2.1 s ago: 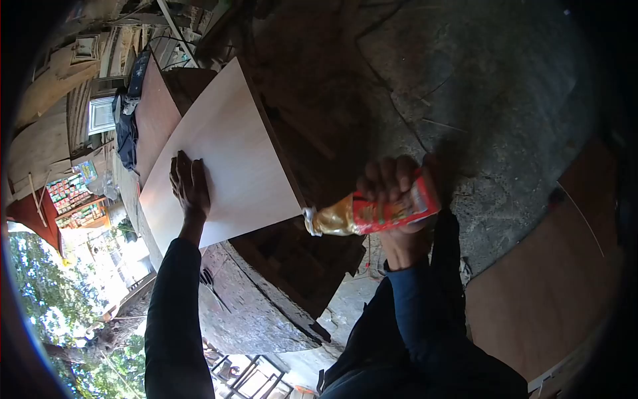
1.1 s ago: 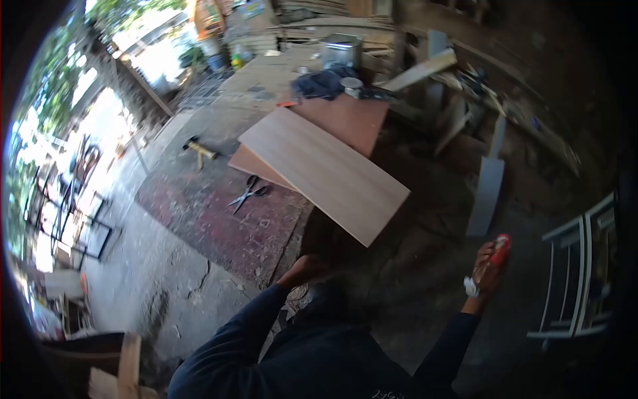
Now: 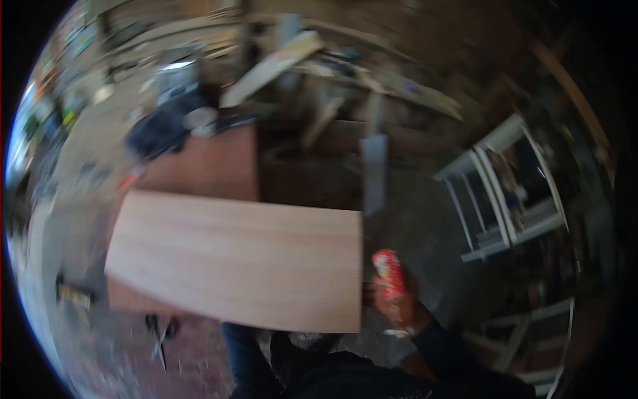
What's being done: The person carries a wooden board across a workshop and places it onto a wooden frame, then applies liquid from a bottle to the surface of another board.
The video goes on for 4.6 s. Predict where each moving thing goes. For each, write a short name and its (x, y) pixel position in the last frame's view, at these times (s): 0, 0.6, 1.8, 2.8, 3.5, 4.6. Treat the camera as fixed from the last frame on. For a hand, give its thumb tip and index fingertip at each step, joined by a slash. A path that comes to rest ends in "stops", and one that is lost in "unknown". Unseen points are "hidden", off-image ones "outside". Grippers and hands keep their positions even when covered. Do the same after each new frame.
plastic bottle with red label: (393, 289) (436, 287) (537, 369) hidden hidden outside
rectangular light wooden board: (239, 261) (292, 231) (550, 328) hidden hidden hidden
left hand: (232, 291)/(242, 284) (379, 269)/(380, 271) (556, 316)/(554, 321) unknown
right hand: (401, 264)/(382, 280) (442, 265)/(431, 274) (537, 381)/(541, 368) unknown

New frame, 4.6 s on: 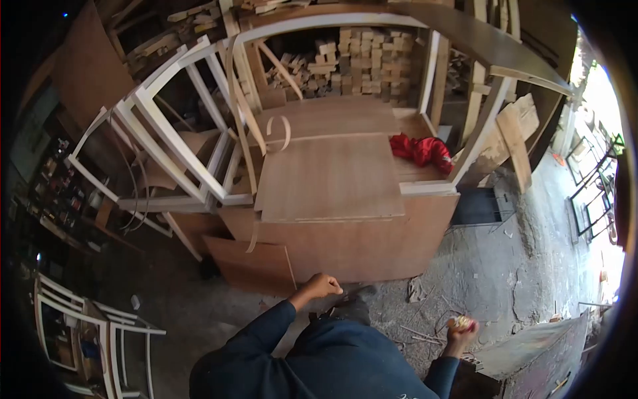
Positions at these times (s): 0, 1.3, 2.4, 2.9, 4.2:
plastic bottle with red label: (462, 325) hidden (418, 376) outside outside
light wooden board with notched corners: (327, 118) (345, 118) (383, 267) (470, 357) hidden
left hand: (340, 290)/(337, 291) (407, 148)/(404, 148) (334, 255)/(344, 259) (450, 330)/(457, 331) outside
right hand: (480, 323)/(471, 319) (491, 325)/(482, 328) (437, 380)/(433, 372) outside outside

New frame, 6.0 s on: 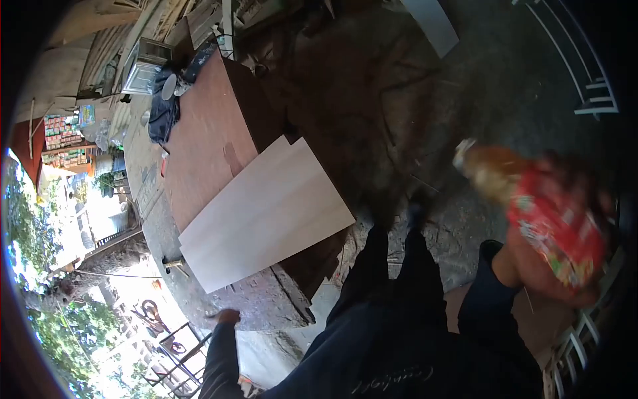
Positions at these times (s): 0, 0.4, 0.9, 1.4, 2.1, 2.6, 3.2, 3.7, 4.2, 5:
plastic bottle with red label: (533, 207) (446, 177) (400, 158) (342, 114) (347, 132) (350, 136) (348, 131) (361, 148) (368, 161) (338, 118)
light wooden board with notched corners: (264, 214) (264, 214) (272, 203) (280, 199) (283, 199) (281, 201) (280, 201) (284, 202) (282, 204) (279, 203)
left hand: (239, 311)/(232, 308) (313, 270)/(321, 266) (267, 171)/(252, 163) (267, 166)/(251, 158) (267, 167)/(253, 158) (267, 177)/(253, 159) stops
right hand: (526, 168)/(501, 142) (494, 152)/(453, 151) (430, 130)/(413, 132) (370, 89)/(354, 94) (369, 112)/(359, 115) (374, 114)/(362, 120) (370, 108)/(361, 118) (394, 124)/(372, 135) (398, 138)/(380, 146) (363, 102)/(351, 106)

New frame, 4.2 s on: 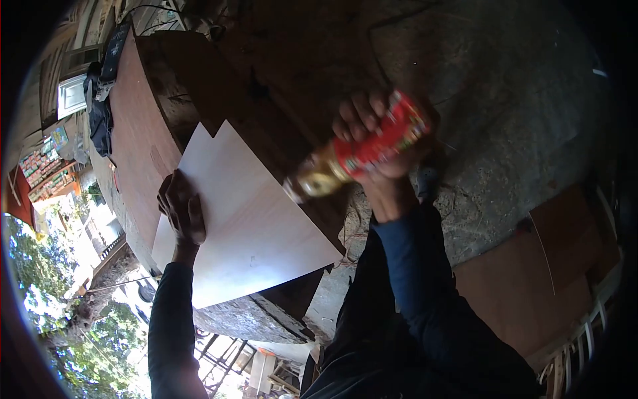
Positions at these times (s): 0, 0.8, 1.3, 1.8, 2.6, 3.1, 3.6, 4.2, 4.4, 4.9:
plastic bottle with red label: (359, 152) (288, 67) (390, 193) (411, 219) (390, 188) hidden hidden (292, 218) (223, 103) outside
light wooden board with notched corners: (237, 219) (230, 221) (239, 221) (238, 222) (239, 223) hidden hidden (169, 225) (174, 219) (190, 176)
right hand: (420, 96)/(383, 116) (334, 28)/(309, 38) (458, 152)/(422, 172) (469, 169)/(437, 192) (447, 147)/(416, 163) unknown

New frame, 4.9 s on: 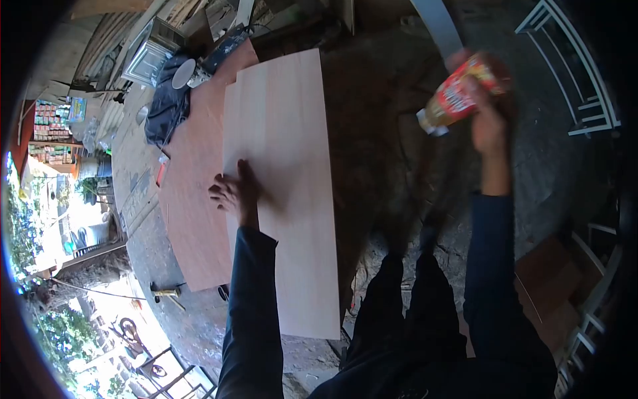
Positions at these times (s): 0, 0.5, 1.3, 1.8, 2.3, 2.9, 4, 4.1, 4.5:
plastic bottle with red label: (459, 96) (442, 86) (339, 28) (334, 45) (339, 52) (327, 38) (360, 81) (364, 88) (325, 36)
light wooden board with notched corners: (282, 190) (291, 183) (286, 135) (281, 121) (287, 123) (288, 125) (288, 135) stops
left hand: (241, 165)/(220, 182) (258, 148)/(236, 142) (279, 135)/(255, 117) (278, 134)/(256, 115) stops
right hand: (464, 91)/(465, 70) (485, 66)/(444, 54) (373, 10)/(352, 11) (364, 31)/(346, 30) (375, 44)/(355, 40) (361, 32)/(343, 28) (391, 68)/(374, 69) (397, 78)/(380, 75) (358, 29)/(345, 22)

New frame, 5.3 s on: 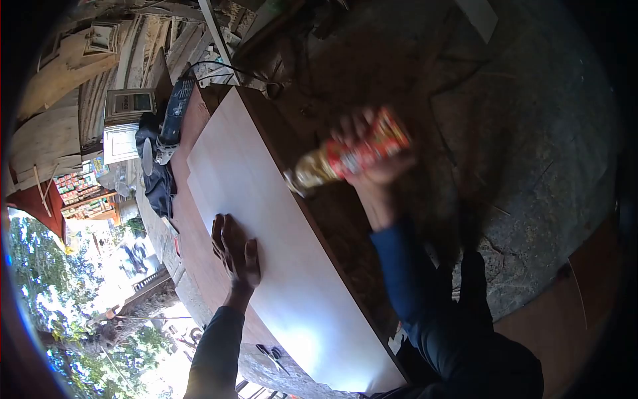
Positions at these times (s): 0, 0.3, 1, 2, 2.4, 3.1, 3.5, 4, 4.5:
plastic bottle with red label: (349, 154) (397, 241) (379, 204) (417, 289) (424, 308) (415, 281) (368, 182) (429, 321) (439, 339)
light wooden board with notched corners: (269, 244) (271, 246) (273, 250) (290, 276) (299, 295) (303, 298) (304, 298) (304, 298) (312, 308)
left hand: (252, 240)/(228, 216) (252, 241)/(227, 216) (252, 241)/(228, 218) (256, 250)/(235, 236) (298, 305)/(268, 286) (300, 305)/(270, 283) unknown
right hand: (418, 121)/(378, 132) (460, 199)/(424, 216) (445, 180)/(408, 182) (482, 255)/(442, 280) (482, 280)/(455, 293) (471, 253)/(442, 258) (426, 155)/(394, 150) (485, 288)/(454, 304) (493, 310)/(463, 332)

